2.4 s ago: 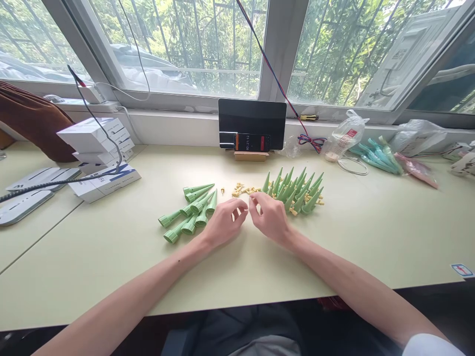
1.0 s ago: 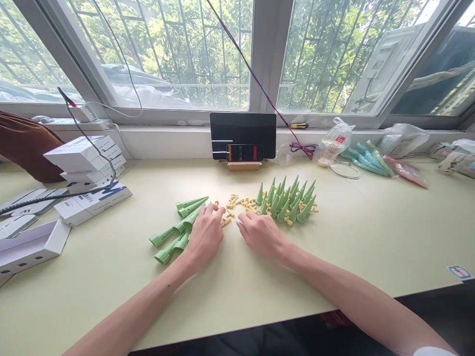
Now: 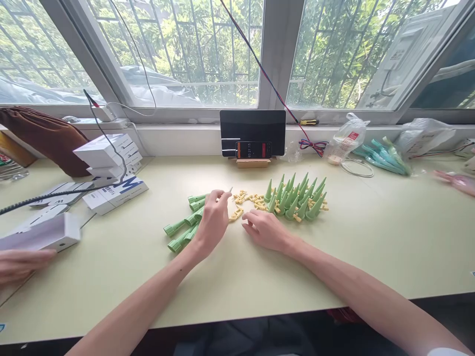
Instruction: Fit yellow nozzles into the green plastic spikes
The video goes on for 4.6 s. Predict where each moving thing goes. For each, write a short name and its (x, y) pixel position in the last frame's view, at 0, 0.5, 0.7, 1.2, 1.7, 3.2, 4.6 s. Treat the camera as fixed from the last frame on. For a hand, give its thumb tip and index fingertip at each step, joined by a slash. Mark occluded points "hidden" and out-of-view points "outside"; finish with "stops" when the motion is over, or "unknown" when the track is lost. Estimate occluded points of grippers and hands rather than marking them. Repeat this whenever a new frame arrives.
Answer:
green plastic spike: (222, 200) (246, 218) (249, 220) (251, 222) (240, 207) (238, 212) (239, 223)
small yellow nozzle: hidden hidden hidden hidden hidden (246, 219) (248, 207)
left hand: (225, 205)/(235, 199) (251, 212)/(247, 210) (253, 215)/(249, 213) (255, 215)/(260, 217) (245, 203)/(245, 203) (244, 208)/(239, 209) (247, 206)/(247, 214)
right hand: (246, 224)/(243, 223) (250, 207)/(249, 208) (251, 206)/(252, 209) (255, 204)/(256, 209) (251, 209)/(248, 210) (250, 220)/(249, 223) (249, 212)/(247, 212)

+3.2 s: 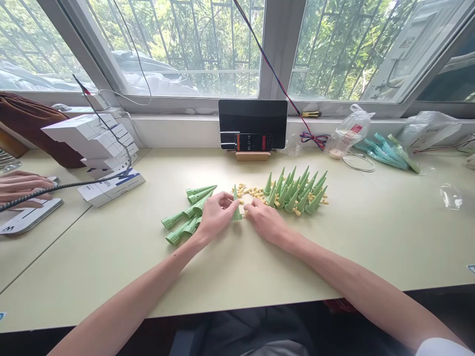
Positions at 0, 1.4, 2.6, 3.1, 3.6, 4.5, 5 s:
green plastic spike: (236, 206) (238, 216) (239, 214) (240, 198) (231, 201) (242, 205) (238, 209)
small yellow nozzle: (244, 213) (246, 200) (251, 197) (254, 194) (250, 201) (251, 196) (251, 195)
left hand: (242, 201)/(237, 202) (246, 199)/(245, 208) (248, 218)/(245, 213) (247, 209)/(249, 195) (242, 198)/(239, 200) (245, 199)/(249, 199) (241, 193)/(239, 195)
right hand: (249, 213)/(247, 216) (248, 205)/(246, 205) (254, 201)/(252, 203) (257, 198)/(256, 199) (254, 204)/(249, 201) (251, 201)/(249, 204) (252, 198)/(252, 201)

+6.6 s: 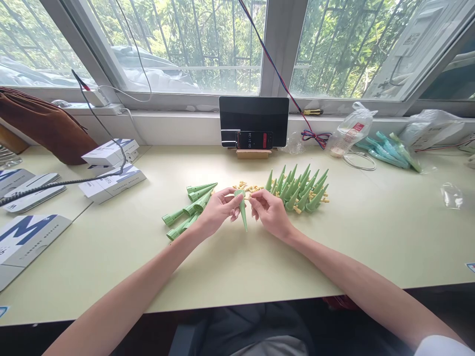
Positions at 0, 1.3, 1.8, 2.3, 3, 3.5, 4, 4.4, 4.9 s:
right hand: (250, 199)/(251, 202) (250, 200)/(247, 195) (250, 200)/(248, 206) (252, 198)/(256, 213) (248, 199)/(252, 208) (249, 199)/(251, 208) (250, 202)/(251, 207) (249, 202)/(249, 206) (248, 200)/(254, 210)

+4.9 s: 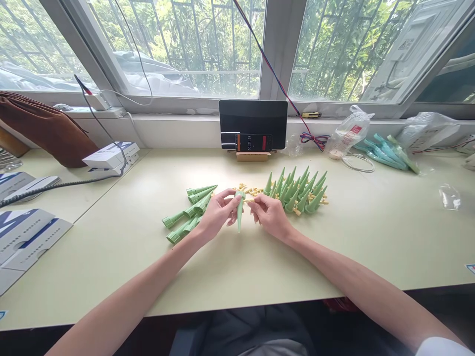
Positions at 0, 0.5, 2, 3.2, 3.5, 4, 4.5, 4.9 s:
left hand: (245, 196)/(242, 198) (246, 201)/(244, 197) (245, 202)/(243, 202) (246, 198)/(240, 203) (246, 204)/(243, 205) (245, 204)/(242, 206) stops

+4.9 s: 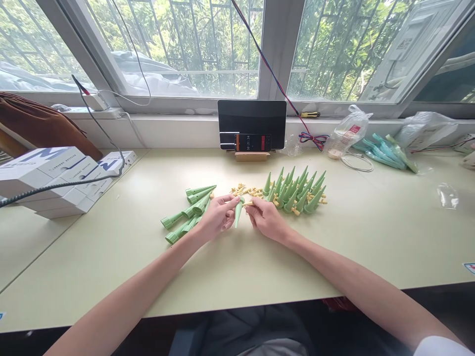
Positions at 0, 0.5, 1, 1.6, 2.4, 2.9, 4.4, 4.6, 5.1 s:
left hand: (243, 197)/(237, 207) (244, 199)/(242, 202) (244, 205)/(241, 204) (243, 197)/(239, 204) (245, 205)/(242, 209) (245, 199)/(241, 203) (246, 205)/(243, 205) (245, 209)/(245, 211) (246, 200)/(241, 204)

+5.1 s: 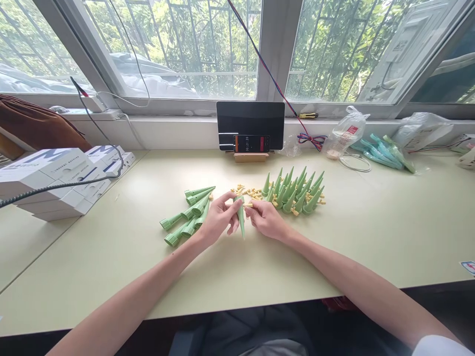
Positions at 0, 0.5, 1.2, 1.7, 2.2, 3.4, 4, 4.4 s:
left hand: (245, 201)/(240, 205) (245, 207)/(242, 208) (244, 199)/(240, 203) (244, 202)/(241, 203) (244, 198)/(241, 203) (246, 203)/(253, 198) stops
right hand: (245, 208)/(251, 218) (245, 206)/(252, 219) (245, 209)/(253, 218) (244, 205)/(252, 218) (244, 204)/(249, 217) (242, 214)/(245, 212) stops

